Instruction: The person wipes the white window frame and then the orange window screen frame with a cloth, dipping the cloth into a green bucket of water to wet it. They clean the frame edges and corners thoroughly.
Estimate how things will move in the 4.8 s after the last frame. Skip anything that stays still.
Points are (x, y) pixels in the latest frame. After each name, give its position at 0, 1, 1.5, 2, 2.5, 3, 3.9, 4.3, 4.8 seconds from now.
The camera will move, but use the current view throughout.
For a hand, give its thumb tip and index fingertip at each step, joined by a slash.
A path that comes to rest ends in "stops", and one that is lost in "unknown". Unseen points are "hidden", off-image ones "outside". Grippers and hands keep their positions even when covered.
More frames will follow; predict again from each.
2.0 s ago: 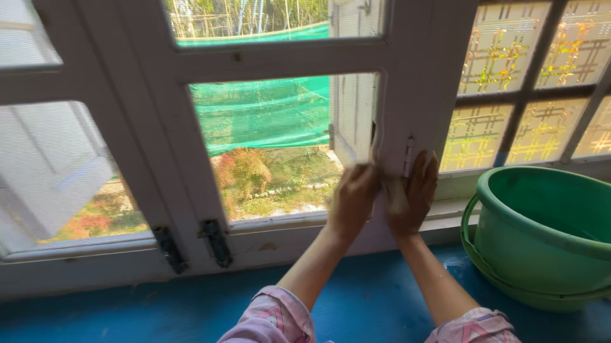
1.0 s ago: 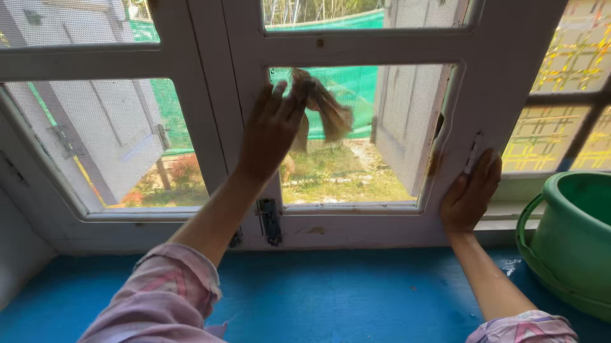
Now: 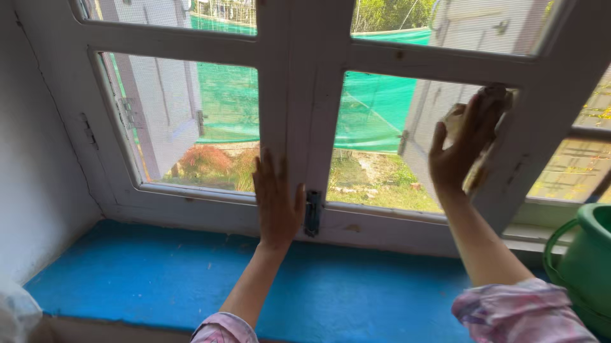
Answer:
beige cleaning cloth: (473, 119) (407, 139) (385, 200) (457, 130) (515, 87) (440, 207) (394, 137) (333, 204) (339, 197)
left hand: (302, 185)/(284, 157) (286, 196)/(278, 170) (287, 194)/(278, 167) (289, 193)/(281, 165) (292, 193)/(285, 166) (298, 193)/(289, 166) (297, 195)/(293, 170) (293, 202)/(289, 178) (299, 205)/(293, 183)
right hand: (444, 126)/(476, 104) (406, 150)/(396, 142) (398, 211)/(379, 200) (454, 149)/(449, 135) (511, 121)/(504, 105) (451, 213)/(438, 205) (403, 145)/(391, 138) (341, 218)/(325, 209) (350, 218)/(334, 202)

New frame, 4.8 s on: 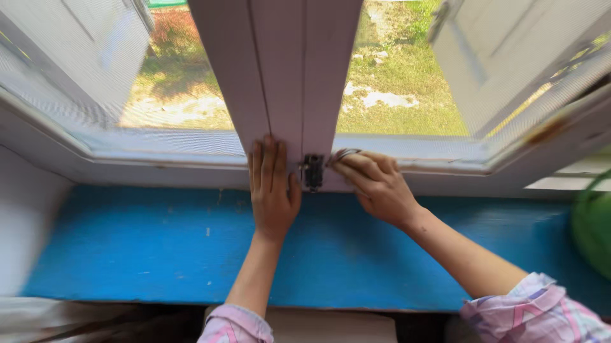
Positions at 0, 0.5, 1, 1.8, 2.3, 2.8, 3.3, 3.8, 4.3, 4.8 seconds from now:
beige cleaning cloth: (344, 154) (609, 138) outside outside outside outside outside outside outside outside
left hand: (291, 173)/(279, 145) (386, 246)/(374, 207) outside outside outside outside outside outside outside outside
right hand: (359, 181)/(337, 164) outside outside outside outside outside outside outside outside outside

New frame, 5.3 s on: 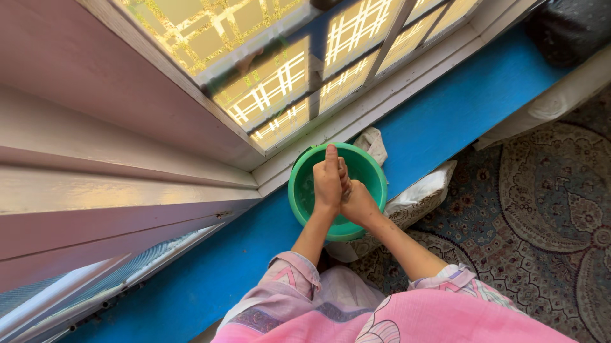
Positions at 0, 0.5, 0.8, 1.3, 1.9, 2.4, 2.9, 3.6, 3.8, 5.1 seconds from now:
beige cleaning cloth: (344, 186) (341, 197) (317, 175) (225, 194) outside hidden hidden hidden hidden outside
left hand: (328, 146)/(334, 178) (327, 147)/(325, 180) (287, 154)/(302, 159) (230, 195)/(222, 187) outside unknown
right hand: (331, 196)/(335, 198) (328, 202)/(336, 204) (309, 193)/(309, 172) (233, 207)/(229, 188) (82, 313)/(69, 303) unknown

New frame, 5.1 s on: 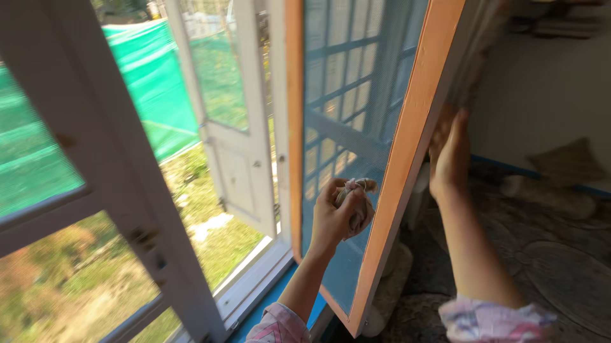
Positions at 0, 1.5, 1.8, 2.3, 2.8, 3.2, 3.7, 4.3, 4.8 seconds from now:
beige cleaning cloth: (356, 202) outside outside outside outside outside outside outside outside
orange and white framed window screen: (353, 143) (356, 118) (361, 126) (359, 125) (358, 129) (353, 129) (359, 132) (359, 131) (365, 132)
left hand: (359, 192)/(353, 188) outside outside outside outside outside outside outside outside
right hand: (460, 116)/(431, 108) (486, 82)/(466, 96) (486, 82)/(465, 102) (485, 79)/(466, 101) (513, 22)/(520, 5) (510, 5)/outside (521, 1)/outside (518, 10)/outside (494, 45)/(480, 55)

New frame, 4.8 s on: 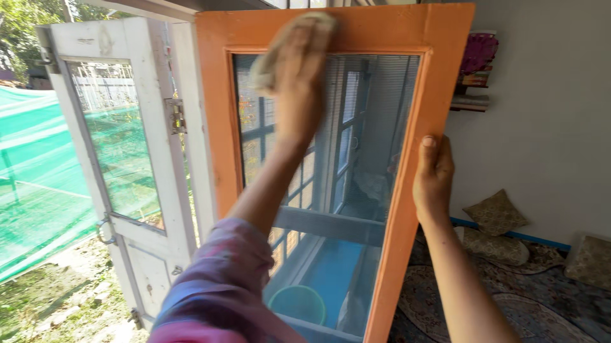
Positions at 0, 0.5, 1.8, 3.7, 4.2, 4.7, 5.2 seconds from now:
beige cleaning cloth: (286, 48) (223, 39) (215, 34) hidden (400, 73) (381, 194) (378, 165)
orange and white framed window screen: (320, 219) (322, 227) (318, 224) (311, 220) (309, 215) stops
left hand: (298, 71)/(319, 25) (236, 84)/(218, 43) (231, 79)/(214, 41) unknown
right hand: (429, 137)/(416, 143) (433, 143)/(423, 151) (424, 168)/(410, 178) (424, 173)/(410, 186) (434, 180)/(408, 176) (426, 179)/(416, 165) (419, 187)/(416, 171)

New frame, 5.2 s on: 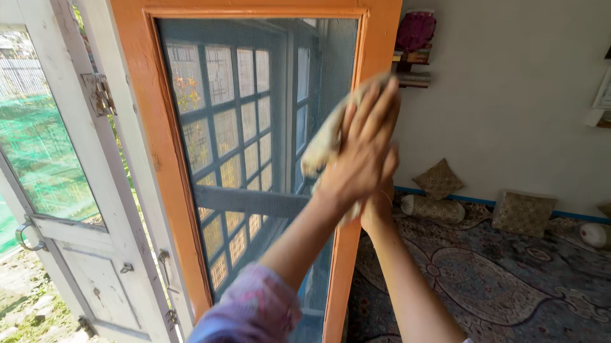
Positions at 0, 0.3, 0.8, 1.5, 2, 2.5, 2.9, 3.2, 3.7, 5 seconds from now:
beige cleaning cloth: (329, 141) (327, 163) (328, 196) (358, 172) (357, 139) (361, 131) (360, 192) (353, 206) (355, 185) (347, 276)
orange and white framed window screen: (263, 202) (260, 201) (261, 198) (279, 202) (285, 197) (290, 200) (283, 203) (279, 208) stops
left hand: (394, 149)/(392, 99) (394, 167)/(388, 118) (379, 211)/(376, 166) (355, 174)/(338, 137) (356, 176)/(334, 142) (348, 182)/(322, 147) (339, 198)/(322, 164) (309, 218)/(295, 193) (297, 237)/(285, 216) (287, 257)/(276, 237)
right hand: (372, 161)/(369, 146) (370, 165)/(370, 148) (362, 176)/(365, 156) (372, 122)/(382, 99) (377, 75)/(383, 45) (382, 66)/(379, 42) (377, 157)/(381, 123) (375, 170)/(381, 135) (377, 144)/(386, 114) (353, 248)/(358, 235)

